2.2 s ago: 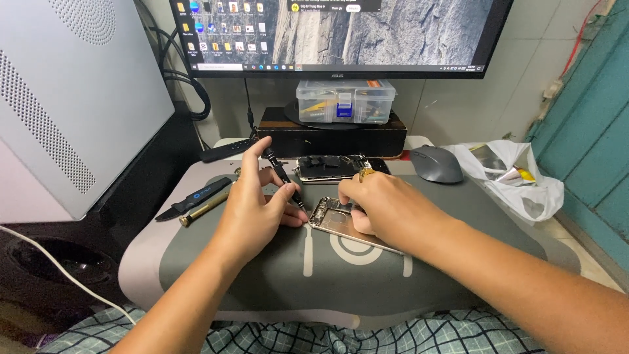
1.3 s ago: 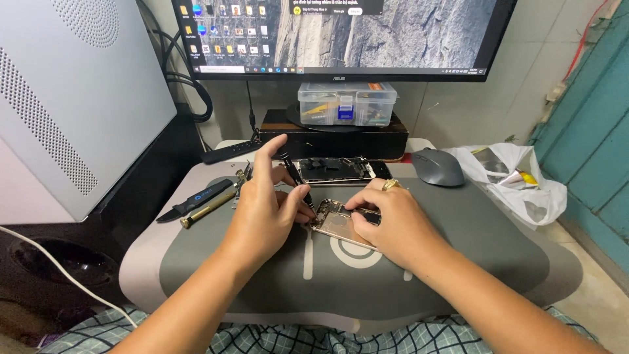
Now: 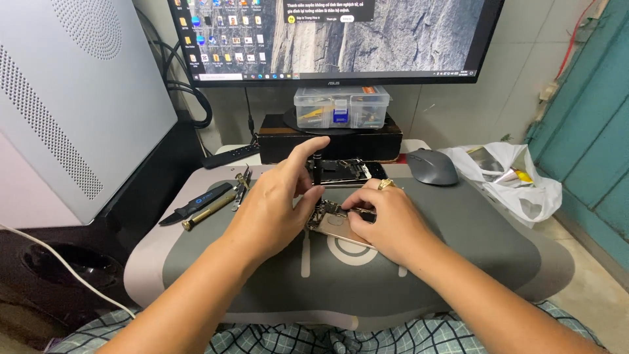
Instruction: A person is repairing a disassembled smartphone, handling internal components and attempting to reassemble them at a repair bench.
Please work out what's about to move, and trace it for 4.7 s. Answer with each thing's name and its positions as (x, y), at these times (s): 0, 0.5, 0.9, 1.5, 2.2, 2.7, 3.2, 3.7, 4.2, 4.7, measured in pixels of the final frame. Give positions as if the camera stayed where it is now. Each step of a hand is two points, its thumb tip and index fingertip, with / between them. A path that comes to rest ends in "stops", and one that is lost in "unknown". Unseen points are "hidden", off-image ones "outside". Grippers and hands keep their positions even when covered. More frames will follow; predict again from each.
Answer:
black precision screwdriver: (317, 177) (317, 178) (304, 170) (251, 149) (242, 165) (244, 164) stops
small phone logic board: (354, 210) (353, 211) (354, 211) (354, 211) (343, 205) (437, 190) (444, 208) (440, 205) (422, 190) (418, 190)
left hand: (313, 191)/(322, 136) (314, 192)/(320, 138) (306, 186)/(294, 125) (262, 159)/(251, 150) (245, 169)/(244, 162) (252, 172)/(244, 165) (257, 172)/(249, 166) (257, 174)/(249, 167) (252, 172)/(250, 164) (252, 173)/(250, 164)
right hand: (352, 218)/(347, 211) (352, 218)/(348, 212) (352, 218)/(347, 212) (350, 219)/(349, 208) (351, 207)/(352, 204) (456, 191)/(440, 181) (452, 219)/(448, 206) (447, 214)/(446, 204) (430, 198)/(429, 191) (433, 201)/(429, 189)

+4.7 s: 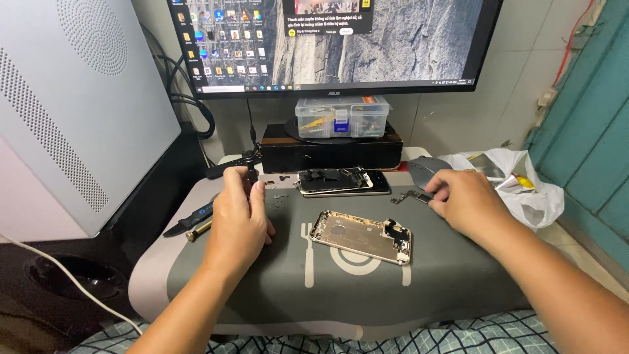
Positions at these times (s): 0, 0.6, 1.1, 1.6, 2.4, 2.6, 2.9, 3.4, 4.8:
black precision screwdriver: (252, 176) (254, 175) (274, 182) (279, 184) (281, 188) (283, 186) (278, 189) stops
gold phone back housing: (361, 237) (361, 237) (361, 237) (362, 236) (444, 216) (442, 211) (439, 213) (432, 218) (432, 218)
small phone logic board: (422, 197) (409, 211) (413, 205) (360, 222) (445, 208) (442, 204) hidden hidden hidden
white-edged phone screen assembly: (335, 180) (335, 180) (335, 180) (335, 180) (335, 180) (335, 180) (335, 180) (333, 186) (470, 221)
left hand: (256, 182)/(254, 173) (257, 180)/(255, 173) (272, 191)/(272, 187) (275, 190)/(280, 191) (277, 195)/(280, 193) stops
right hand: (436, 207)/(432, 195) (423, 209)/(417, 194) (437, 220)/(434, 201) (382, 232)/(376, 210) (440, 230)/(448, 203) (434, 222)/(442, 197) (357, 199)/(348, 172) (332, 200)/(324, 173) (376, 210)/(370, 187)

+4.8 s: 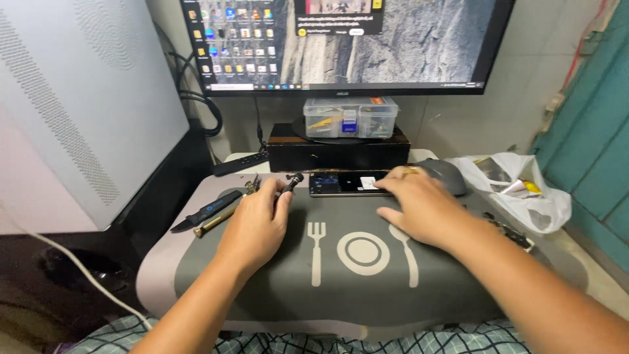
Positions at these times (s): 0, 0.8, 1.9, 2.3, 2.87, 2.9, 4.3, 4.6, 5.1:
black precision screwdriver: (288, 188) (255, 177) (233, 180) (235, 181) (244, 182) (245, 182) (386, 245) (363, 194) (377, 213)
dark phone with white label: (356, 184) (352, 219) (350, 222) (365, 229) (358, 225) (358, 225) (559, 273) (562, 262) (548, 253)
left hand: (284, 195)/(286, 192) (253, 176)/(265, 177) (244, 182)/(228, 172) (245, 182)/(233, 173) (253, 185)/(244, 172) (254, 185)/(245, 172) (379, 258)/(389, 235) (362, 207)/(355, 214) (369, 228)/(369, 233)
right hand: (385, 211)/(378, 188) (357, 214)/(371, 228) (367, 217)/(351, 201) (365, 215)/(361, 190) (340, 238)/(338, 200) (339, 237)/(339, 202) (502, 168)/(443, 206) (493, 168)/(439, 198) (480, 157)/(430, 189)

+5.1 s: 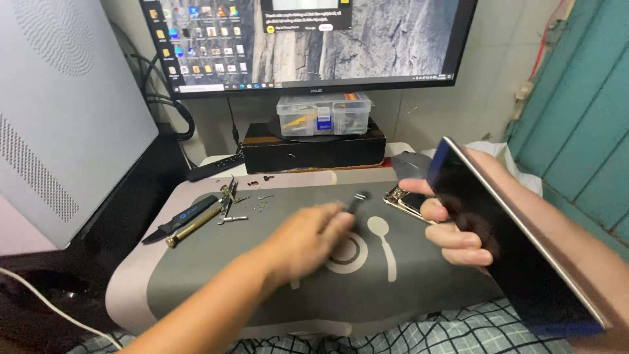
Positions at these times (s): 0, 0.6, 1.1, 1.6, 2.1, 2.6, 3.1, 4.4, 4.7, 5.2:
black precision screwdriver: (353, 206) (249, 167) (242, 180) (243, 178) (252, 182) (255, 184) (280, 183) (272, 180) (271, 178) (255, 175)
dark phone with white label: (513, 236) (348, 230) (337, 224) stops
left hand: (345, 222)/(346, 227) (248, 172)/(268, 195) (252, 183)/(249, 172) (255, 185)/(213, 159) (265, 189)/(220, 153) (269, 193)/(227, 153) (276, 197)/(275, 139) (281, 188)/(263, 140) (277, 186)/(260, 139) (265, 182)/(224, 139)
right hand: (449, 147)/(402, 180) (300, 216)/(312, 200) (305, 225)/(307, 209) (318, 216)/(314, 209) (321, 219)/(315, 211) (321, 221)/(311, 213) (345, 189)/(321, 198) (324, 220)/(316, 217) stops

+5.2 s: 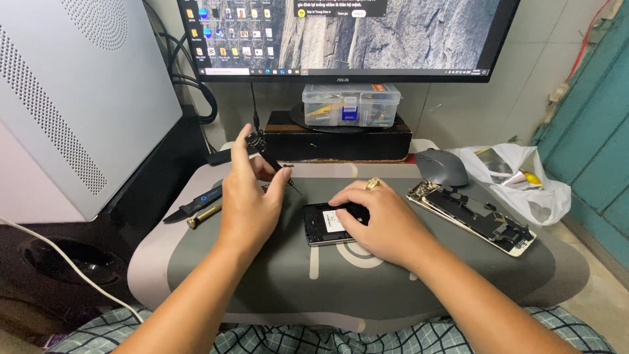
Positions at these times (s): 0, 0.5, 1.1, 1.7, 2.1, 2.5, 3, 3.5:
black precision screwdriver: (274, 164) (294, 140) (260, 151) (285, 173) (274, 175) (278, 178) (285, 190) (292, 193)
left hand: (284, 172)/(245, 126) (307, 148)/(300, 142) (278, 157)/(264, 145) (292, 179)/(259, 132) (281, 179)/(247, 139) (283, 180)/(254, 141) (293, 198)/(269, 152) (299, 202)/(279, 150)
right hand: (342, 213)/(333, 210) (341, 213)/(334, 212) (342, 214)/(334, 212) (336, 222)/(328, 218) (336, 223)/(328, 217) (335, 227)/(329, 217) (322, 242)/(326, 218) (323, 242)/(328, 217)

